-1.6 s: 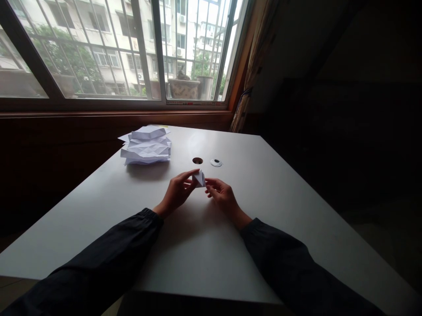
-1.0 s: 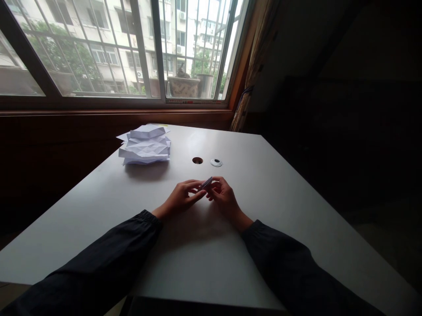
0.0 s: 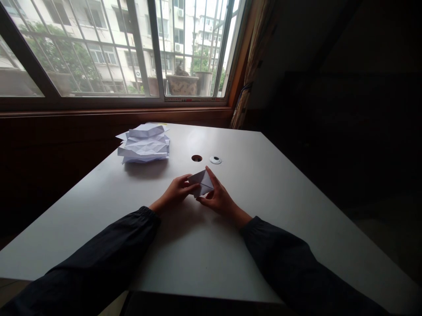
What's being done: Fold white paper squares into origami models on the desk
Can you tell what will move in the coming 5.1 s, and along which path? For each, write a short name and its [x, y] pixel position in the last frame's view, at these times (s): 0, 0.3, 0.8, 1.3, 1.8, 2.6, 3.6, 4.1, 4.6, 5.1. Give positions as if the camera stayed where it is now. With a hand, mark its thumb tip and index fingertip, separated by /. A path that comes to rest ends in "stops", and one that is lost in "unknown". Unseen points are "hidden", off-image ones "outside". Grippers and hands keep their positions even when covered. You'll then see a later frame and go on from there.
left hand: [200, 186]/[201, 182] [200, 187]/[201, 185] [202, 197]/[206, 186] [197, 178]/[192, 174] [203, 188]/[199, 179] [190, 181]/[191, 174] [188, 172]/[183, 169] [200, 191]/[201, 182] [190, 174]/[196, 175] [193, 176]/[195, 175]
right hand: [198, 199]/[207, 167] [197, 201]/[206, 170] [198, 199]/[204, 171] [198, 196]/[202, 175] [204, 185]/[200, 177] [218, 176]/[205, 182] [198, 201]/[215, 166] [204, 191]/[214, 166] [199, 204]/[211, 168] [199, 198]/[208, 170]

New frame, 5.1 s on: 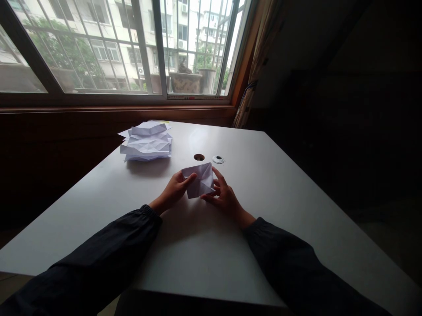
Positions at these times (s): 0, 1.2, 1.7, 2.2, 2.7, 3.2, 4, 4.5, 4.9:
white origami paper: [199, 180] [201, 179] [200, 186] [202, 184] [198, 181] [202, 183] [206, 191] [192, 195] [200, 203]
left hand: [196, 174]/[199, 173] [196, 177]/[199, 172] [196, 182]/[203, 179] [198, 191]/[208, 182] [199, 178]/[200, 168] [203, 184]/[195, 170] [204, 193]/[208, 174] [201, 189]/[205, 181] [205, 186]/[210, 184]
right hand: [202, 197]/[212, 168] [203, 196]/[215, 168] [203, 203]/[210, 173] [211, 189]/[211, 185] [216, 180]/[208, 172] [208, 182]/[208, 171] [210, 180]/[206, 176] [205, 184]/[200, 181] [207, 185]/[207, 184]

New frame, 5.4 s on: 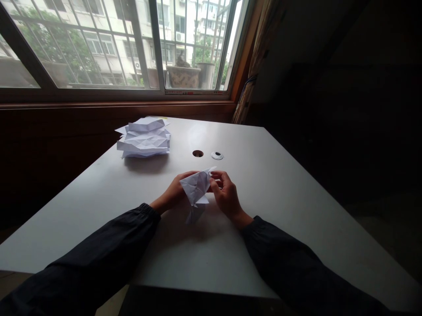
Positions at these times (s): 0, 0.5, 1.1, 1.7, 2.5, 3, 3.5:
white origami paper: [196, 189] [194, 183] [198, 184] [201, 183] [202, 177] [196, 183] [194, 178]
left hand: [202, 184]/[205, 177] [196, 180]/[189, 161] [199, 187]/[203, 174] [201, 189]/[202, 165] [191, 173]/[194, 157] [180, 173]/[187, 158] [179, 169]/[186, 153]
right hand: [211, 179]/[210, 175] [212, 178]/[211, 178] [213, 187]/[208, 180] [211, 180]/[208, 179] [220, 177]/[209, 173] [216, 187]/[216, 176] [213, 184]/[212, 176]

